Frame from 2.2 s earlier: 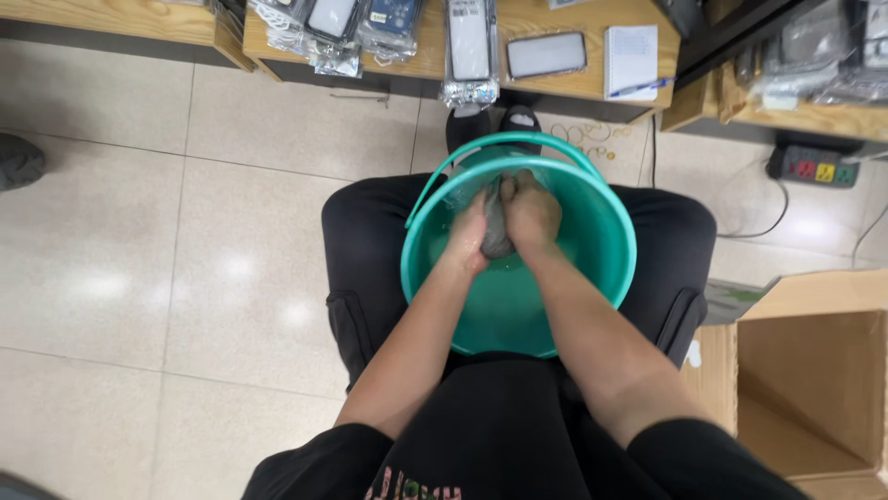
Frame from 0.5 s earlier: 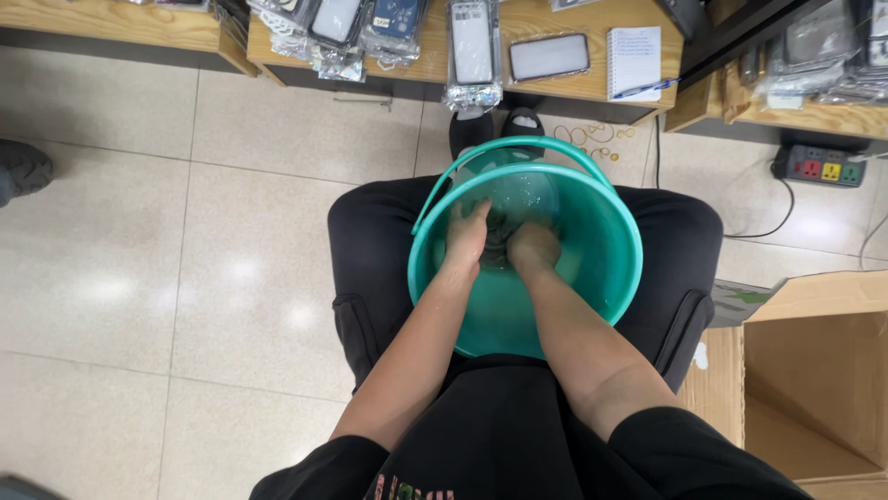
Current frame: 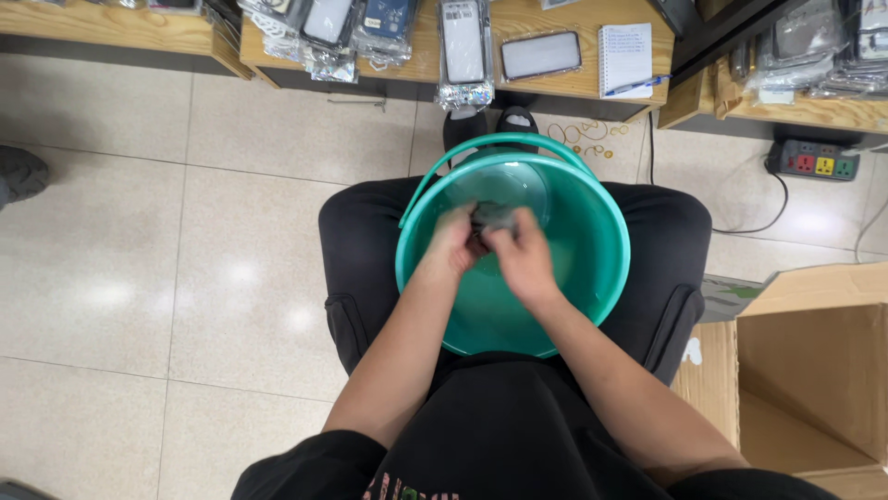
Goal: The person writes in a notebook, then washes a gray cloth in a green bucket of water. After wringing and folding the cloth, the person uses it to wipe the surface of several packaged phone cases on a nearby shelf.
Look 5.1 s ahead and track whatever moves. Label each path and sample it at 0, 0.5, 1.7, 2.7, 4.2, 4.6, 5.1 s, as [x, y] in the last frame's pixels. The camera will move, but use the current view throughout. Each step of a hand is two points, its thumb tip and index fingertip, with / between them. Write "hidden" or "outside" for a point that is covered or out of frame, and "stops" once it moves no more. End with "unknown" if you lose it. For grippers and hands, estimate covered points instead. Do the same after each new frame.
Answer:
gray cloth: [490, 222] [511, 218] [530, 225] [497, 230] [510, 213] [505, 223] [515, 237]
left hand: [482, 198]/[488, 207] [503, 192]/[520, 212] [530, 199]/[537, 192] [484, 185]/[498, 168] [561, 232]/[503, 229] [503, 185]/[504, 215] [512, 211]/[531, 205]
right hand: [495, 232]/[499, 234] [509, 174]/[514, 186] [528, 193]/[519, 196] [487, 251]/[510, 200] [510, 188]/[496, 194] [524, 175]/[487, 216] [502, 203]/[521, 168]

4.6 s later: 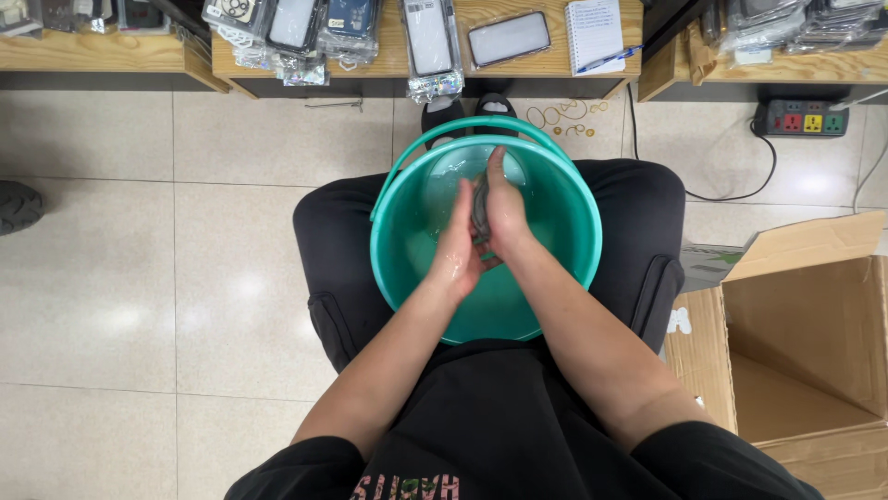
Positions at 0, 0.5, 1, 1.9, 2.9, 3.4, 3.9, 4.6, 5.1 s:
gray cloth: [480, 212] [491, 225] [515, 212] [478, 209] [484, 199] [520, 225] [521, 218] [477, 226] [497, 256]
left hand: [469, 173]/[480, 205] [485, 200]/[505, 193] [538, 239]/[478, 159] [543, 215]/[496, 195] [438, 212]/[454, 200] [421, 221]/[429, 236] [381, 222]/[383, 215] [462, 236]/[476, 241] [527, 275]/[496, 202]
right hand: [495, 162]/[463, 208] [473, 192]/[489, 156] [504, 184]/[495, 182] [468, 191]/[472, 222] [549, 218]/[549, 218] [651, 215]/[631, 202] [655, 192]/[685, 168] [513, 264]/[556, 185] [499, 261]/[493, 204]

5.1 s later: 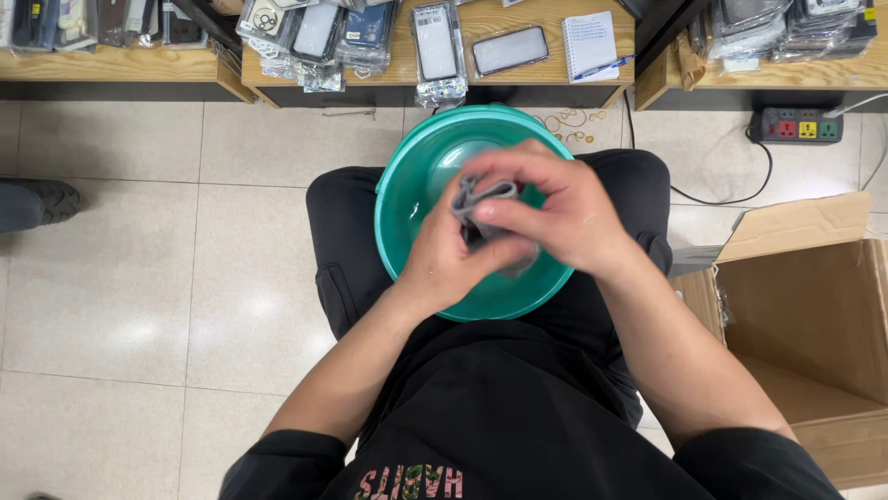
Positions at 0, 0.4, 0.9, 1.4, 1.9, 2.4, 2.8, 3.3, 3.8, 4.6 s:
gray cloth: [486, 211] [452, 187] [499, 209] [490, 181] [490, 199] [507, 212] [502, 202] [495, 190] [489, 178] hidden
left hand: [513, 229]/[486, 167] [433, 150]/[452, 167] [427, 213]/[434, 207] [461, 156]/[474, 155] [491, 191]/[506, 230] [488, 185]/[523, 231] [559, 379]/[528, 338] [529, 244]/[492, 255] [422, 151]/[473, 194] [539, 299]/[500, 299]
right hand: [486, 209]/[480, 160] [469, 263]/[467, 211] [513, 230]/[502, 204] [555, 220]/[529, 182] [538, 191]/[529, 200] [520, 220]/[530, 194] [518, 283]/[527, 267] [493, 208]/[495, 200] [540, 162]/[512, 186] [504, 268]/[521, 282]

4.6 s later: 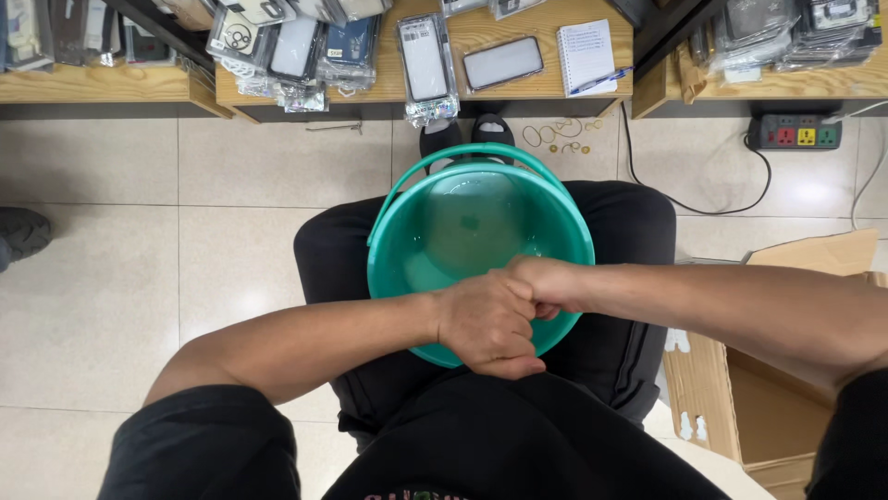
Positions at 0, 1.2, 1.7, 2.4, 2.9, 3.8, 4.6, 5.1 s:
gray cloth: hidden [505, 245] [501, 211] [480, 234] [516, 212] [591, 153] [539, 185] [528, 176]
green plastic bucket: [481, 261] [475, 260] [408, 212] [201, 178] [219, 205] [232, 195] stops
left hand: [553, 370]/[510, 362] [410, 232]/[406, 181] [330, 239]/[324, 223] [220, 247]/[212, 248] [246, 258]/[245, 266] [318, 354]/[321, 363] [449, 269]/[458, 262] outside/[668, 282]
right hand: [507, 303]/[526, 319] [493, 257]/[516, 236] [517, 243]/[548, 226] [495, 244]/[506, 236] [532, 220]/[552, 219] [626, 167]/[635, 172] [557, 185]/[576, 178] [545, 178]/[562, 174]

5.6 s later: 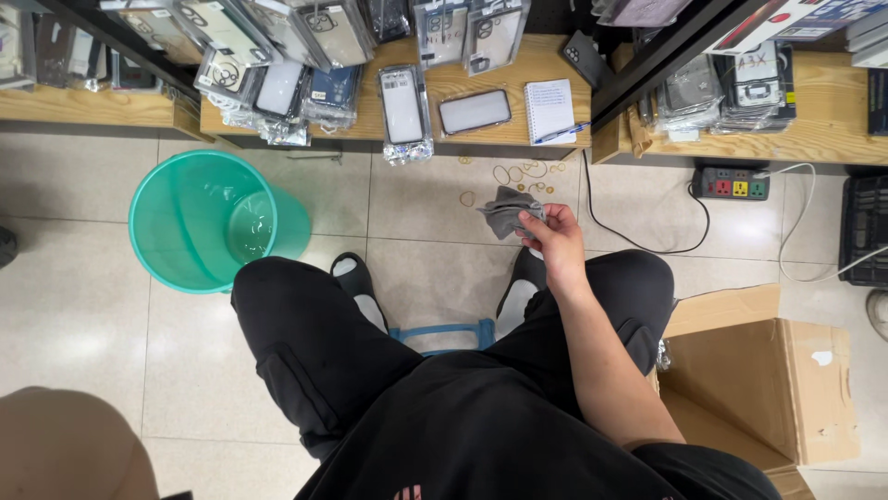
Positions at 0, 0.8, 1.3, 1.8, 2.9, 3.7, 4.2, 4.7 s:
gray cloth: [511, 212] [506, 216] [506, 216] [501, 210] [455, 286] [467, 216] [469, 211] [460, 222]
right hand: [526, 220]/[541, 218] [520, 225]/[535, 222] [516, 225]/[532, 222] [524, 231]/[530, 211] [467, 287]/[465, 254] [551, 203]/[560, 201] [527, 206]/[525, 214] [469, 231]/[471, 221]

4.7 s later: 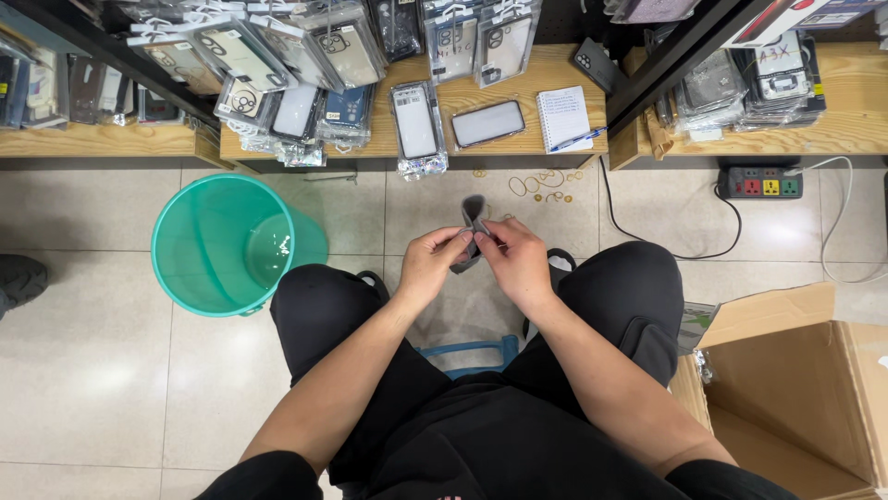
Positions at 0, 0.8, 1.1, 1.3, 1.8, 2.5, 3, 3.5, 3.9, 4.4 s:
gray cloth: [472, 233] [465, 226] [467, 228] [467, 211] [460, 233] [461, 233] [469, 250] [466, 238] [485, 248] [486, 354]
left hand: [474, 241]/[475, 236] [468, 240]/[465, 231] [469, 240]/[463, 230] [465, 241]/[464, 231] [449, 240]/[454, 240] [427, 233]/[430, 229] [425, 232]/[430, 228] [429, 235]/[433, 231] [439, 228]/[439, 223] [485, 352]/[474, 353]
right hand: [481, 242]/[483, 232] [472, 245]/[472, 230] [467, 262]/[469, 229] [465, 262]/[469, 227] [479, 248]/[486, 209] [498, 239]/[500, 229] [501, 243]/[510, 216] [494, 257]/[498, 245] [531, 219]/[532, 215] [510, 349]/[518, 340]

